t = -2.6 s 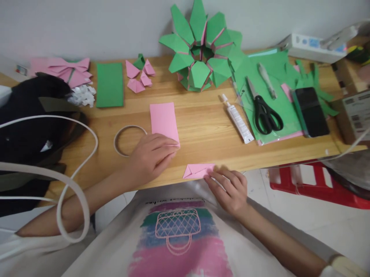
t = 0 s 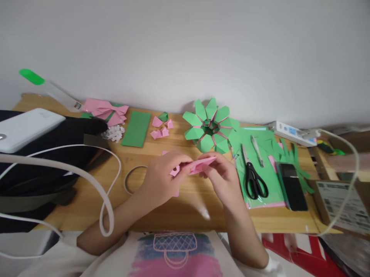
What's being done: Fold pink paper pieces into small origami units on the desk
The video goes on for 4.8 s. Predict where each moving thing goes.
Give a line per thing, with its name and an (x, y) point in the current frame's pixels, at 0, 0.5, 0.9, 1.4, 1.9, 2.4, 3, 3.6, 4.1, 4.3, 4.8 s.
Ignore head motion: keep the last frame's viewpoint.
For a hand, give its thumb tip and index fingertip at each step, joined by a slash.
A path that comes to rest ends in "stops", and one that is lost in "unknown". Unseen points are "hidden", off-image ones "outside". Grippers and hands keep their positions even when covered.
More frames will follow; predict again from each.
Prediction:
folded pink origami paper: (197, 165) (187, 170) (182, 186) (181, 181) (181, 180) (186, 183) (182, 179) (204, 161) (205, 170) (212, 175) (216, 179)
left hand: (191, 163)/(193, 167) (190, 162)/(193, 166) (191, 175)/(195, 180) (186, 173)/(193, 153) (183, 160)/(185, 159) (181, 174)/(186, 172) (190, 157)/(189, 160) (193, 166)/(194, 162) (182, 167)/(188, 168) (190, 177)/(196, 175) (194, 180)/(207, 167)
right hand: (202, 165)/(199, 162) (204, 169)/(202, 167) (189, 188)/(187, 188) (190, 187)/(190, 191) (188, 186)/(191, 189) (192, 189)/(189, 191) (191, 175)/(192, 167) (220, 155)/(221, 150) (217, 178)/(208, 174) (216, 186)/(208, 178) (221, 190)/(216, 180)

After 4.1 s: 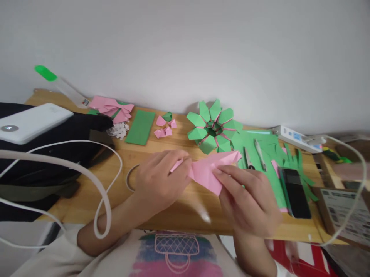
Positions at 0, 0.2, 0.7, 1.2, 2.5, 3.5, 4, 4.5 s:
folded pink origami paper: (207, 169) (214, 174) (217, 178) (215, 178) (212, 179) (208, 176) (212, 171) (207, 176)
left hand: (184, 165)/(190, 167) (192, 176)/(198, 174) (196, 179)/(209, 167) (197, 179)/(213, 167) (198, 178)/(209, 167) (199, 175)/(213, 168) (194, 164)/(196, 171) (197, 166)/(199, 167)
right hand: (218, 178)/(210, 173) (218, 185)/(210, 176) (223, 190)/(218, 178) (220, 186)/(217, 176) (216, 183)/(209, 177) (211, 177)/(206, 168) (225, 177)/(239, 155) (217, 171)/(219, 157)

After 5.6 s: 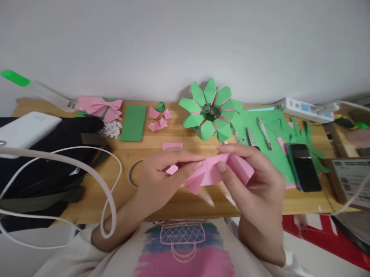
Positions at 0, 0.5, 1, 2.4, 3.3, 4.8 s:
folded pink origami paper: (215, 169) (214, 170) (213, 171) (215, 166) (190, 193) (201, 189)
left hand: (197, 163)/(206, 164) (202, 165)/(207, 165) (203, 164)/(205, 170) (199, 161)/(196, 173) (189, 171)/(197, 165) (213, 223)/(209, 189)
right hand: (220, 164)/(219, 149) (215, 166)/(220, 150) (214, 167)/(219, 146) (217, 157)/(224, 139) (192, 180)/(197, 187) (213, 205)/(215, 199)

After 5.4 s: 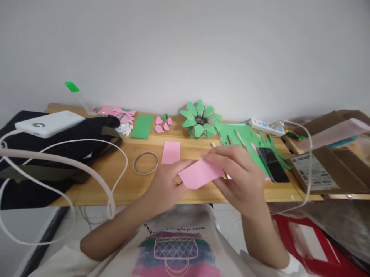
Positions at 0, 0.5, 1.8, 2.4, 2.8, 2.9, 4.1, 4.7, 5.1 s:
folded pink origami paper: (201, 172) (205, 193) (195, 191) (196, 187) (198, 186) (196, 182) (192, 174) (195, 177) (195, 177)
left hand: (194, 176)/(204, 167) (199, 191)/(212, 165) (194, 184)/(204, 159) (196, 185)/(203, 160) (199, 189)/(206, 160) (199, 196)/(205, 159) (193, 166)/(197, 166) (192, 167)/(199, 166) (192, 172)/(197, 171)
right hand: (209, 166)/(201, 157) (217, 190)/(209, 182) unknown

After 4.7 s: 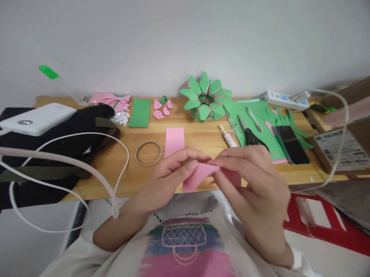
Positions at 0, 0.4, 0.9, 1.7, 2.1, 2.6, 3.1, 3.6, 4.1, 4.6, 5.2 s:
folded pink origami paper: (203, 172) (204, 171) (198, 166) (201, 183) (201, 180) (202, 171) (201, 171) (202, 168) (203, 165) (205, 164) (210, 168)
left hand: (198, 160)/(208, 159) (199, 167)/(205, 163) (197, 165)/(207, 157) (194, 183)/(212, 155) (205, 195)/(212, 151) (198, 163)/(211, 152) (199, 159)/(205, 158) (203, 159)/(198, 159) (202, 157)/(196, 157) (205, 155)/(197, 154) (204, 155)/(201, 154)
right hand: (214, 165)/(210, 164) (211, 158)/(210, 161) (203, 164)/(201, 165) (206, 179)/(199, 173) (211, 171)/(202, 167) (210, 167)/(203, 163) (212, 162)/(207, 162) (213, 164)/(207, 164) (212, 163)/(207, 167) (215, 168)/(205, 166) (227, 157)/(219, 155)

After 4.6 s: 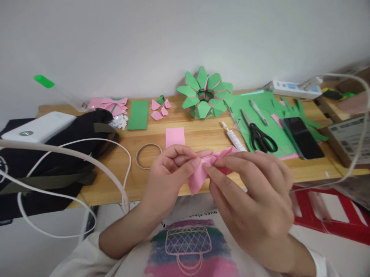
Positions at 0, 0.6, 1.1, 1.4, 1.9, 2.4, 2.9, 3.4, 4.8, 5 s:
folded pink origami paper: (204, 168) (210, 173) (209, 177) (206, 174) (200, 170) (202, 190) (210, 215) (208, 220) (208, 192) (205, 189)
left hand: (204, 159)/(196, 159) (203, 159)/(200, 158) (206, 161)/(206, 153) (211, 183)/(211, 156) (195, 167)/(201, 156) (195, 191)/(204, 171) (198, 207)/(208, 193) (202, 208)/(208, 189) (206, 207)/(208, 176) (199, 182)/(203, 174)
right hand: (216, 172)/(205, 171) (228, 160)/(220, 158) (219, 172)/(210, 165) (216, 165)/(211, 162) (204, 175)/(210, 155) (221, 192)/(216, 193) (223, 217)/(212, 220) (228, 210)/(208, 212) (217, 180)/(206, 181) (215, 178)/(210, 178)

